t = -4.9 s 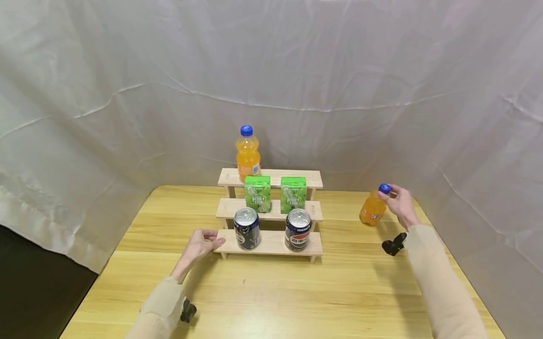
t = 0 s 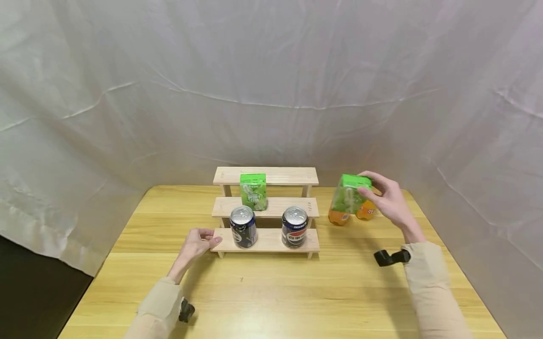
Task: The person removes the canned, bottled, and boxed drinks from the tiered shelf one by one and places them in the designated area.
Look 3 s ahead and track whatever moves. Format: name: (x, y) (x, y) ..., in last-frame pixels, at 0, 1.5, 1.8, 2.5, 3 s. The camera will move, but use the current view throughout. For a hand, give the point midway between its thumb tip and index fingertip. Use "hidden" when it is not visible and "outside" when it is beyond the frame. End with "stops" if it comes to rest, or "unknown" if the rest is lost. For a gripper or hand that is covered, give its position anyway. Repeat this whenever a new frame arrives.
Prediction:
green drink carton: (350, 194) (382, 226) stops
green drink carton: (254, 191) (254, 191) (254, 191) (253, 191) (268, 185)
right hand: (358, 184) (357, 189) (307, 182) (258, 180) (274, 177)

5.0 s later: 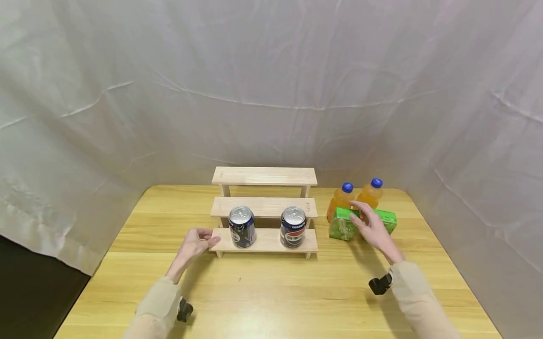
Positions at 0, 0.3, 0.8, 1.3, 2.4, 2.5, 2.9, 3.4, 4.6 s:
dark Pepsi can: (293, 227) (293, 227) (293, 227) (293, 227) (354, 233) (359, 234) (376, 240) (381, 246) (382, 245)
right hand: (350, 209) (335, 206) (299, 213) (288, 219) (356, 226) (362, 227) (378, 233) (382, 239) (275, 215)

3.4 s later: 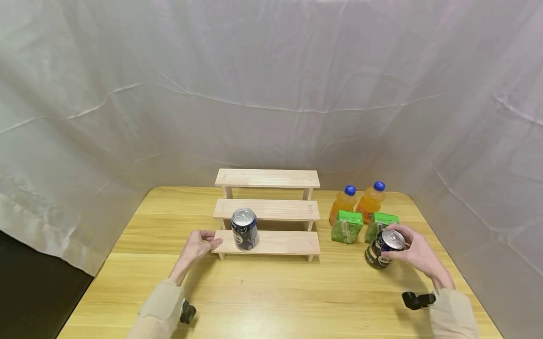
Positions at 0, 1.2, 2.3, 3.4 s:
dark Pepsi can: (244, 230) (244, 230) (253, 229) (345, 239)
right hand: (384, 242) (278, 217) (250, 225) (347, 231)

